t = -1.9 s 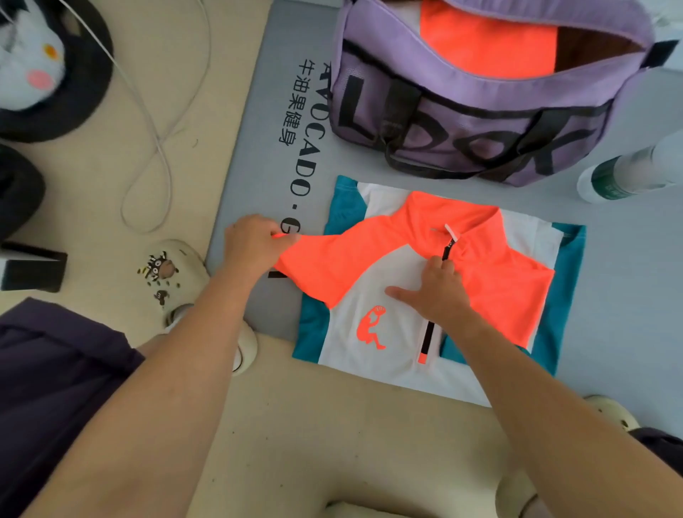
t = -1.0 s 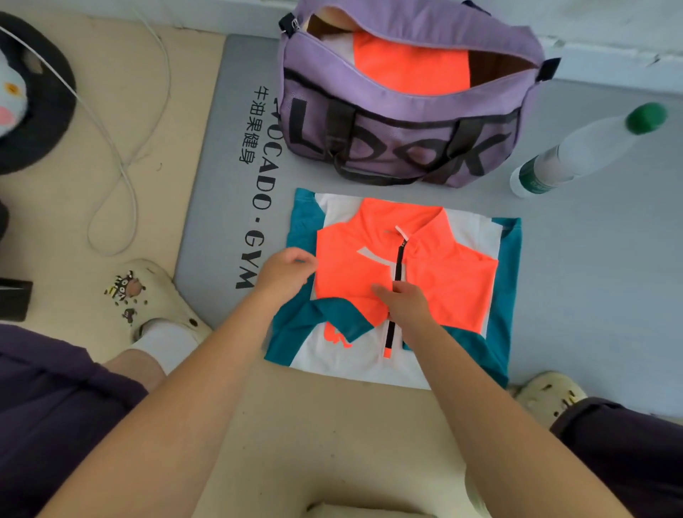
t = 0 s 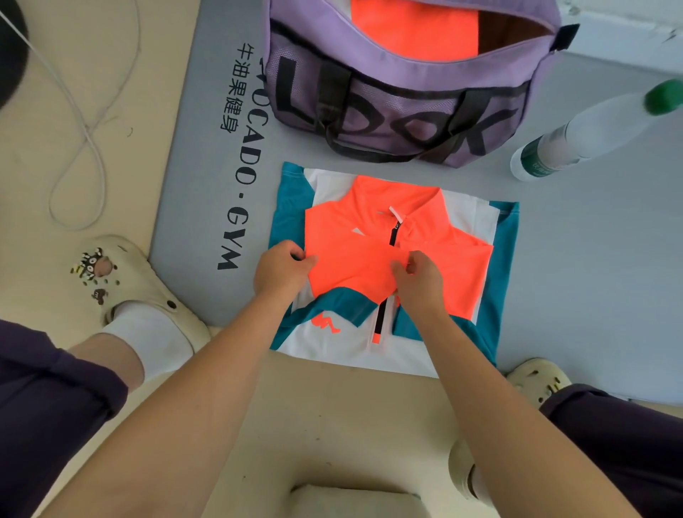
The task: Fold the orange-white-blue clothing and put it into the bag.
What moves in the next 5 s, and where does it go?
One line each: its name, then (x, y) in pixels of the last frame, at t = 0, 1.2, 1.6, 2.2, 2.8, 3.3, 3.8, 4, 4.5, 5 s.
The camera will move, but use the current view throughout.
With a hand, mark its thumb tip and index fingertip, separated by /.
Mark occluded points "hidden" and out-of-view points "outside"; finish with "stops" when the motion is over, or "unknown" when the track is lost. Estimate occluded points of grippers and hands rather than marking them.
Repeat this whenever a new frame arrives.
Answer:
left hand: (315, 252)/(304, 257) (305, 272)/(298, 278) (307, 267)/(295, 280) (280, 254)/(288, 256) (280, 269)/(280, 275) (287, 235)/(280, 248) (297, 288)/(277, 288) (363, 288)/(349, 277) (403, 286)/(397, 255) (481, 317)/(483, 318)
right hand: (395, 263)/(398, 270) (364, 298)/(368, 294) (361, 294)/(367, 292) (354, 293)/(357, 287) (372, 259)/(374, 270) (372, 250)/(377, 254) (381, 274)/(389, 284) (466, 279)/(480, 286) (473, 335)/(508, 343) (478, 331)/(488, 330)

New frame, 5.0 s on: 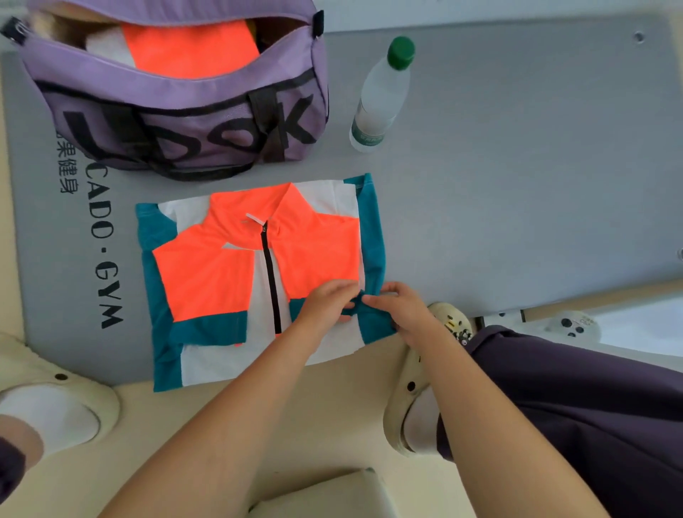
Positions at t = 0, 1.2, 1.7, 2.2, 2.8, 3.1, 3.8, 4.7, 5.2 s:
orange, white and teal shirt: (265, 280) (219, 284) (202, 291) (199, 290) (221, 288) (273, 294) (289, 258) (283, 263) (284, 262)
left hand: (356, 287)/(361, 286) (260, 311)/(259, 287) (188, 301)/(185, 316) (164, 315)/(154, 328) (236, 270)/(249, 248) (284, 249)/(288, 244) (213, 254)/(205, 258) (222, 261)/(198, 241) (276, 270)/(257, 232)
right hand: (362, 299)/(373, 295) (244, 223)/(257, 226) (172, 251)/(183, 247) (240, 247)/(251, 249) (266, 287)/(270, 292) (311, 271)/(315, 267) (265, 264)/(291, 232) (357, 248)/(367, 248) (370, 264)/(384, 277)

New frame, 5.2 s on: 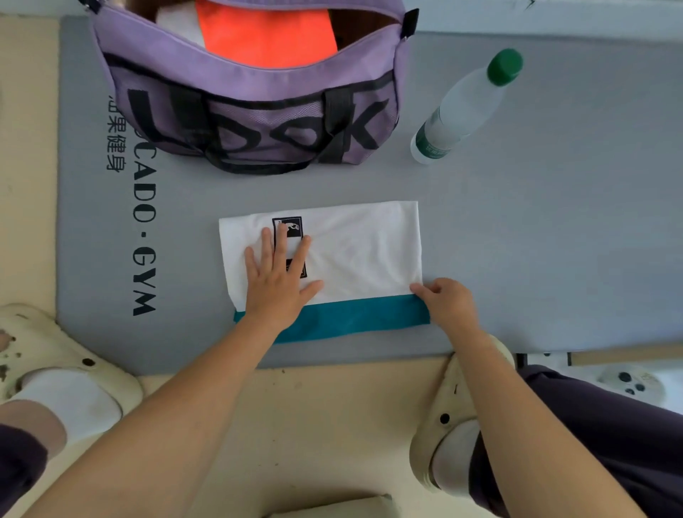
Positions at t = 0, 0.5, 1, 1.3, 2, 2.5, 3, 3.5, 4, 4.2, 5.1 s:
orange, white and teal shirt: (327, 269) (326, 276) (310, 277) (313, 278) (372, 281) (368, 283) (324, 268) (306, 238) (303, 259) (302, 279) (282, 148)
left hand: (318, 277)/(302, 235) (316, 279)/(303, 234) (283, 286)/(283, 305) (300, 312)/(302, 333) (347, 288)/(327, 300) (351, 281)/(343, 283) (278, 261)/(260, 250) (262, 253)/(255, 220) (246, 254)/(245, 245) (247, 237)/(246, 231) (216, 131)/(211, 122)
right hand: (416, 283)/(429, 299) (409, 281)/(431, 298) (384, 248)/(404, 251) (326, 230)/(338, 219) (415, 282)/(431, 295) (414, 280)/(423, 293) (381, 257)/(389, 238) (361, 241)/(353, 216) (360, 226)/(363, 224) (356, 217)/(355, 218) (354, 106)/(347, 116)

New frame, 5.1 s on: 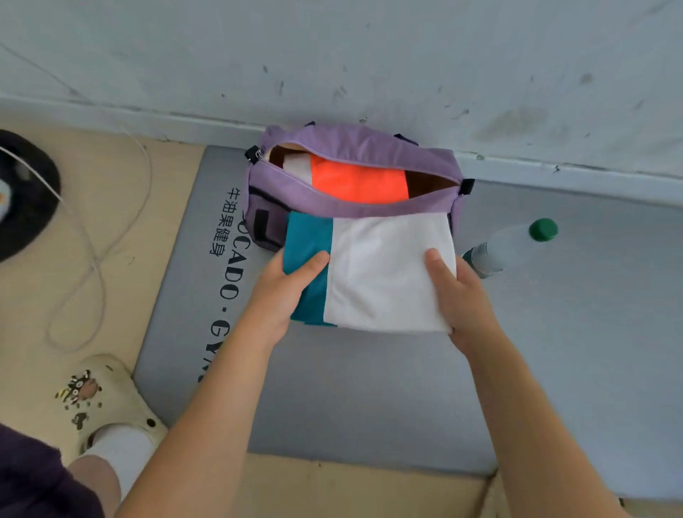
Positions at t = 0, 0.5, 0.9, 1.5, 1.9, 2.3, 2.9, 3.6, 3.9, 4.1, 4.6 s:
orange, white and teal shirt: (369, 271) (356, 172) (354, 186) (356, 203) (355, 208) (361, 329) (363, 385) (354, 349) (359, 358) (364, 359) (356, 336)
purple duffel bag: (352, 182) (352, 182) (349, 207) (351, 210) (351, 213) (358, 322) (356, 365) (354, 335) stops
left hand: (326, 255)/(321, 247) (322, 158)/(315, 156) (319, 194)/(300, 201) (322, 215)/(279, 231) (312, 220)/(280, 234) (305, 321)/(269, 341) (323, 341)/(295, 339) (310, 304)/(284, 291) (362, 322)/(356, 291) (364, 325)/(330, 315) (373, 368)/(376, 309)
right hand: (428, 250)/(419, 253) (391, 172)/(396, 174) (385, 197)/(405, 207) (391, 217)/(425, 236) (399, 225)/(431, 236) (414, 328)/(455, 343) (395, 354)/(424, 348) (397, 321)/(414, 324) (385, 326)/(401, 327) (400, 322)/(408, 317) (402, 315)/(414, 328)

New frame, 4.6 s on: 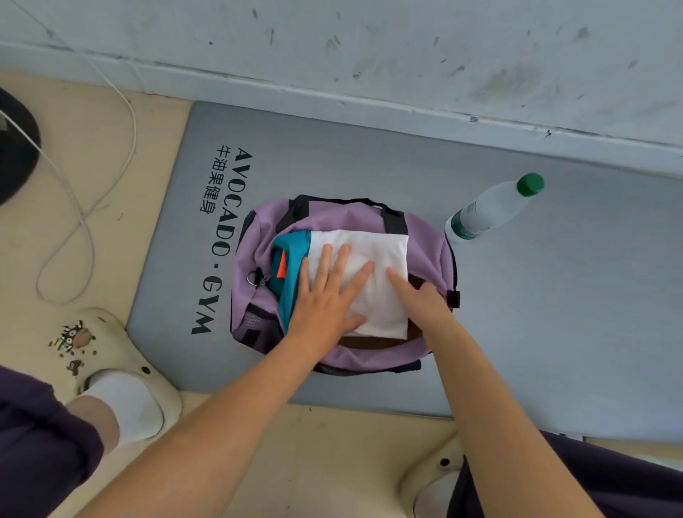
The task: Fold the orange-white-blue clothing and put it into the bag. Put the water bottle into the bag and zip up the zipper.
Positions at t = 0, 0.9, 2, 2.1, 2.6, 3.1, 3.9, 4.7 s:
orange, white and teal shirt: (347, 280) (351, 265) (304, 272) stops
purple duffel bag: (344, 286) (341, 276) (340, 281) (340, 281) (344, 280) (343, 280) (360, 307) (330, 350)
clear water bottle with green cap: (492, 208) (492, 208) (492, 208) (492, 208) (492, 208) (492, 208) (536, 252) (389, 342)
left hand: (362, 317)/(367, 261) (373, 268)/(362, 227) (312, 281)/(305, 292) (332, 288)/(318, 309) (269, 274)/(247, 239) (371, 300)/(353, 287) (460, 269)/(444, 265) (419, 353)/(404, 319)
right hand: (392, 265)/(403, 282) (371, 243)/(387, 188) (317, 322)/(337, 328) (321, 314)/(322, 313) (351, 294)/(379, 308) (496, 220)/(504, 211) (566, 218)/(577, 213) (383, 406)/(372, 369)

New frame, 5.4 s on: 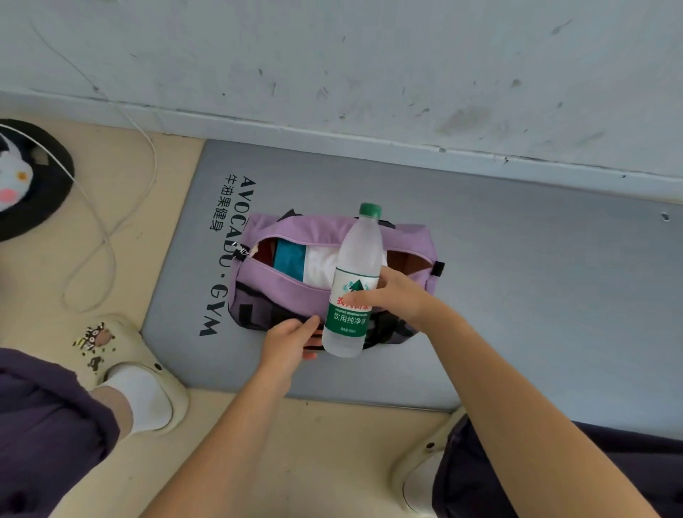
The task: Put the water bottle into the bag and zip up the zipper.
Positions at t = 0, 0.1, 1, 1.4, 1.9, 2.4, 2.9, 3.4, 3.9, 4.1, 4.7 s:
purple duffel bag: (329, 282) (327, 282) (327, 277) (328, 278) (326, 275) (323, 272) (325, 273) (327, 273) (329, 275) (327, 276) (315, 275)
clear water bottle with green cap: (353, 283) (345, 283) (322, 263) (358, 250) (347, 253) (343, 239) (349, 242) (348, 266) (332, 303) (337, 309) (324, 307)
left hand: (315, 319)/(316, 331) (314, 321)/(314, 334) (317, 326)/(300, 343) (319, 309)/(302, 300) (319, 277)/(316, 278) (286, 274)/(277, 303) (316, 294)/(323, 306) (311, 303)/(316, 318) (315, 312)/(322, 324) (308, 300)/(312, 316) (257, 243)/(255, 247)
right hand: (343, 299)/(342, 279) (336, 297)/(332, 281) (321, 277)/(312, 271) (356, 272)/(346, 257) (345, 271)/(331, 255) (342, 257)/(330, 247) (347, 266)/(337, 244) (340, 294)/(335, 262) (318, 285)/(327, 267) (329, 296)/(336, 279) (286, 242)/(283, 240)

